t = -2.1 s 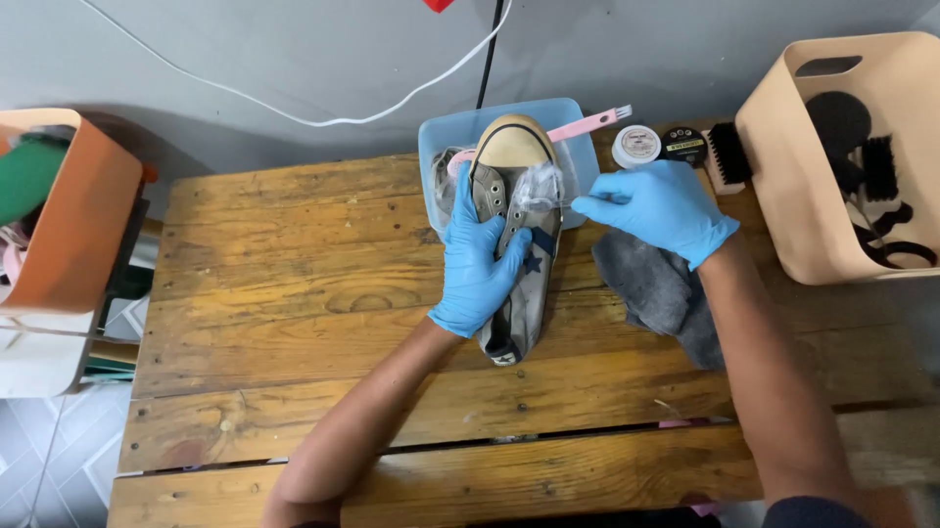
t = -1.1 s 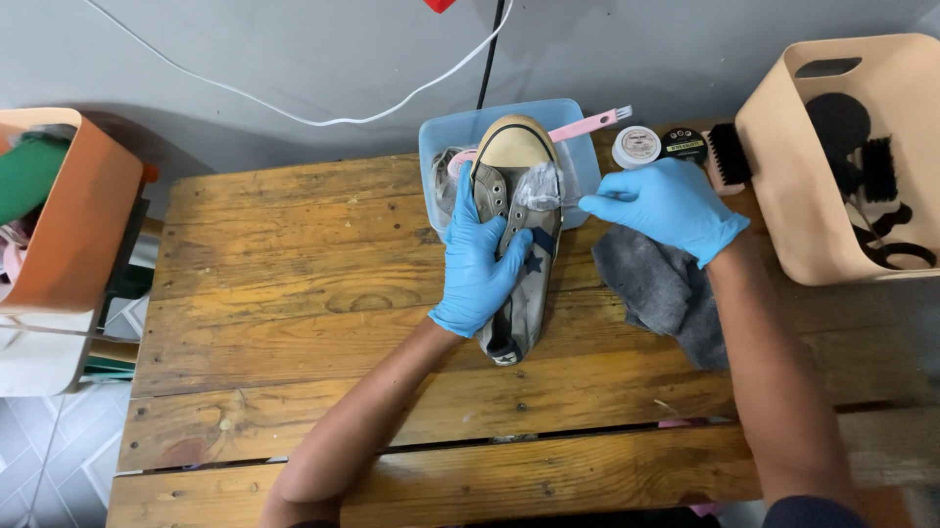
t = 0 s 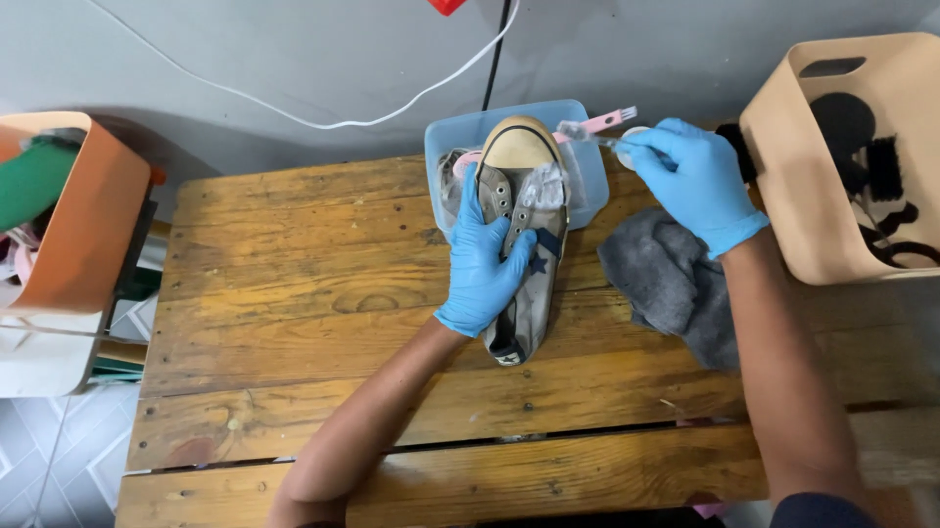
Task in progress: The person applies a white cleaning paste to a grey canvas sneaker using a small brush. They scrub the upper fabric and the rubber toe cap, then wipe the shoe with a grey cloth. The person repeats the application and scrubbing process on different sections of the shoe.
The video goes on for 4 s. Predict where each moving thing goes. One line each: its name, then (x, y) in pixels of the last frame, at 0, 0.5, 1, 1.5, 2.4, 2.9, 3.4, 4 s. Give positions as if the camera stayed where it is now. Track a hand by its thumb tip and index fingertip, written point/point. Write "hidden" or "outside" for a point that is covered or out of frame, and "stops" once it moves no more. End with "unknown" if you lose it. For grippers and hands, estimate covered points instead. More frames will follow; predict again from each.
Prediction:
clear toothbrush: (611, 142) (614, 154) (618, 166) (600, 176) (588, 185) (606, 175) (602, 185) (577, 204)
left hand: (531, 228)/(522, 197) (525, 227)/(507, 181) (530, 226)/(514, 186) (534, 229)/(526, 202) (538, 228)/(528, 205) (537, 225)/(523, 193) (535, 229)/(522, 198) (535, 225)/(525, 214)
right hand: (628, 148)/(624, 143) (578, 171)/(583, 176) (644, 172)/(639, 160) (613, 181)/(619, 166) (600, 188)/(603, 175) (624, 177)/(634, 168) (619, 187)/(629, 174) (588, 199)/(594, 193)

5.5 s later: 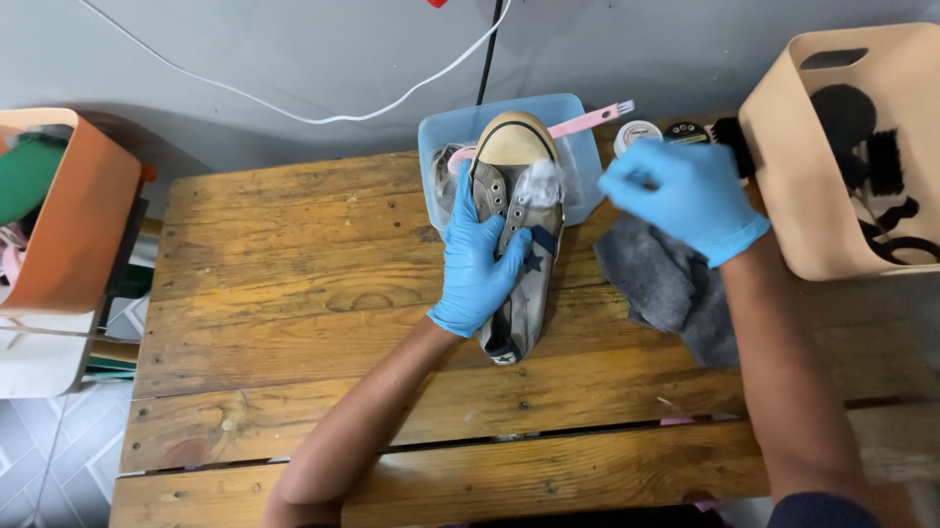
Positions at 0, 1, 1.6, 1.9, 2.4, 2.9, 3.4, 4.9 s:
clear toothbrush: (592, 179) (588, 198) (599, 178) (587, 182) (577, 204) (587, 196) (595, 182) (579, 190)
left hand: (531, 225)/(519, 197) (529, 226)/(518, 194) (531, 226)/(522, 204) (530, 226)/(522, 212) (532, 226)/(520, 213) (532, 226)/(520, 213) (530, 226)/(521, 211) (528, 228)/(513, 228)
right hand: (613, 175)/(623, 174) (603, 195)/(617, 184) (613, 177)/(624, 170) (600, 184)/(605, 175) (584, 202)/(593, 194) (597, 195)/(607, 184) (609, 184)/(618, 176) (594, 188)/(602, 185)

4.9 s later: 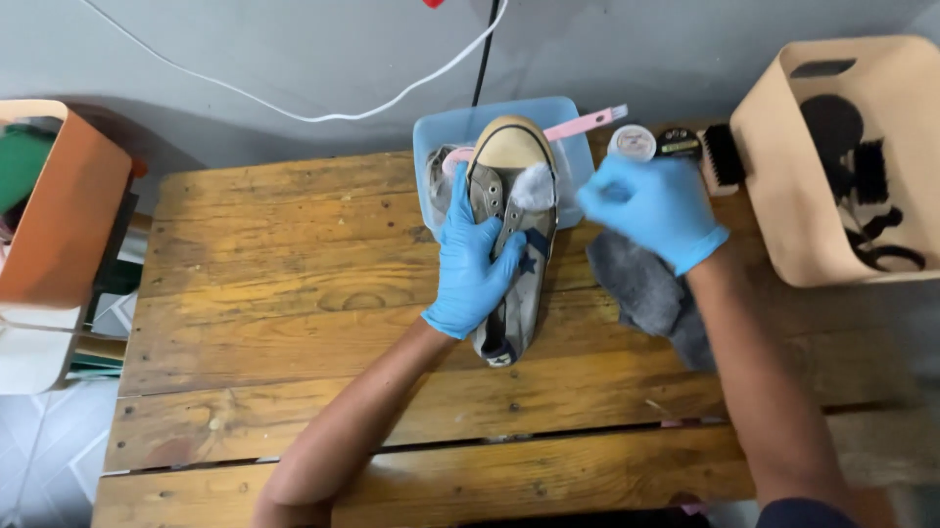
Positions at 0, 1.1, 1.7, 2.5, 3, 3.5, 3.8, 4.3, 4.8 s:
grey canvas sneaker: (510, 239) (512, 239) (508, 243) (509, 250) (509, 262) (520, 269) (518, 263) (519, 264) (509, 270)
clear toothbrush: (574, 194) (596, 179) (591, 211) hidden hidden hidden hidden hidden hidden
grey cloth: (652, 289) (652, 289) (652, 289) (655, 310) (498, 386) (604, 220) (824, 251) (653, 313) (469, 433)
left hand: (523, 230)/(508, 230) (523, 229)/(512, 227) (520, 231)/(504, 230) (519, 247)/(500, 262) (524, 281)/(521, 257) (526, 289)/(493, 306) (518, 281)/(489, 300) (519, 279)/(490, 301) (529, 283)/(456, 204)
right hand: (588, 192)/(597, 188) (607, 177)/(622, 173) (609, 237)/(604, 214) (660, 268)/(695, 236) (549, 269)/(568, 242) (618, 101)/(710, 57) (860, 113)/outside (656, 210)/(768, 164) (590, 228)/(688, 214)

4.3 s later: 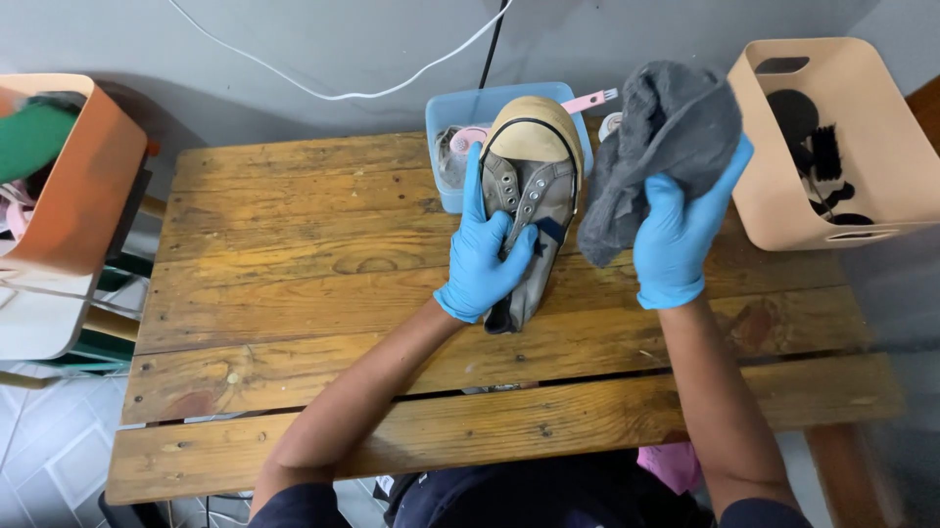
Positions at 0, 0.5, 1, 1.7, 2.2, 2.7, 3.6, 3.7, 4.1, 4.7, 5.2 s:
grey canvas sneaker: (529, 210) (522, 209) (517, 222) (514, 171) stops
clear toothbrush: hidden hidden hidden (561, 210) (605, 132) (604, 126) (601, 115) (594, 130) (613, 141) (575, 124) (576, 122)
grey cloth: (664, 147) (544, 199) (722, 54) (689, 205) (662, 174) stops
left hand: (529, 223)/(502, 245) (541, 218)/(475, 154) (514, 225)/(495, 241) (518, 173)/(489, 198) (516, 178)/(485, 195) (512, 178)/(481, 196) (512, 176)/(488, 194) (512, 176)/(487, 195) (511, 177)/(485, 199) (512, 173)/(483, 202) (514, 169)/(485, 200)
right hand: (648, 156)/(739, 108) (593, 168)/(677, 146) (725, 87)/(882, 47) (592, 195)/(606, 187) (598, 154)/(592, 173) (524, 110)/(512, 112) (617, 119)/(609, 116) (609, 135)/(610, 122) (629, 145)/(624, 147) (583, 132)/(585, 121) (594, 128)/(596, 122)

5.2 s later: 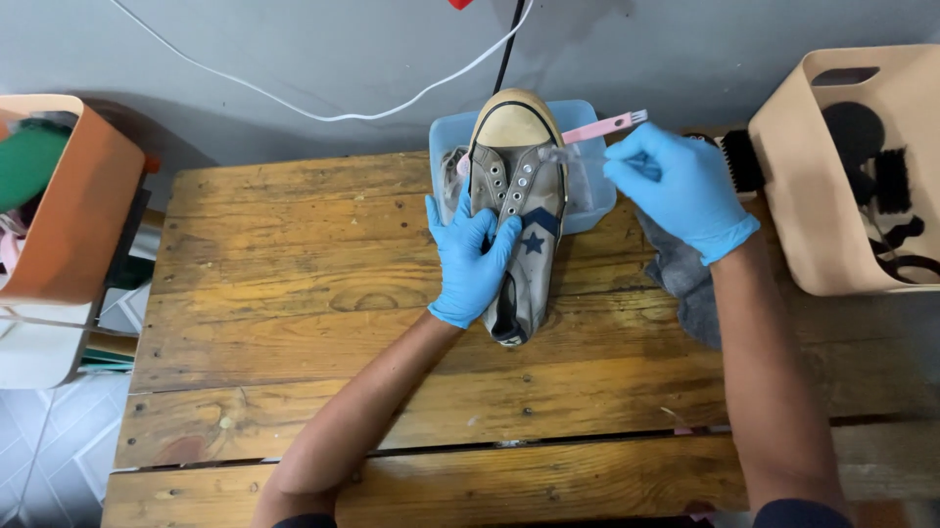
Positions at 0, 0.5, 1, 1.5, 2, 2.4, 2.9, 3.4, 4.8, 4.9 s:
clear toothbrush: (596, 158) (606, 161) (607, 184) (612, 186) (609, 179) (584, 170) (589, 163) (585, 163) (591, 185) (598, 171)
right hand: (617, 163)/(620, 156) (628, 168)/(637, 170) (642, 187)/(660, 198) (635, 188)/(651, 194) (630, 184)/(644, 188) (603, 185)/(602, 176) (606, 168)/(611, 163) (599, 166)/(608, 164) (600, 193)/(607, 180) (605, 172)/(617, 165)

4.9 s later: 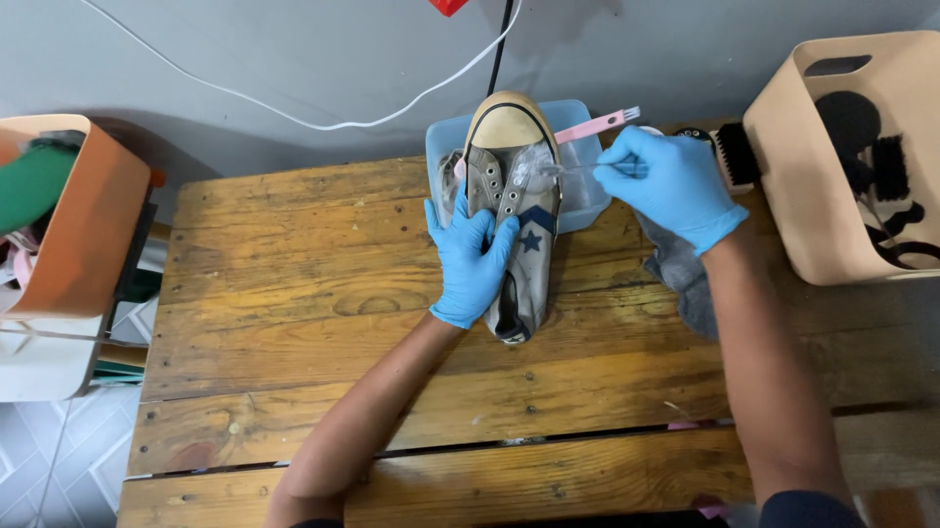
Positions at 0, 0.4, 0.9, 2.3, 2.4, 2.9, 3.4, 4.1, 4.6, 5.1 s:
clear toothbrush: (592, 167) (595, 183) (595, 184) (584, 168) (581, 180) (593, 173) (567, 171) (582, 160) (578, 166) (578, 157)
right hand: (599, 168)/(610, 160) (607, 183)/(617, 172) (601, 191)/(610, 179) (597, 168)/(612, 165) (592, 185)/(605, 175) (610, 173)/(621, 172) (582, 175)/(589, 178) (600, 163)/(610, 167) (591, 171)/(603, 165) (592, 160)/(604, 158)

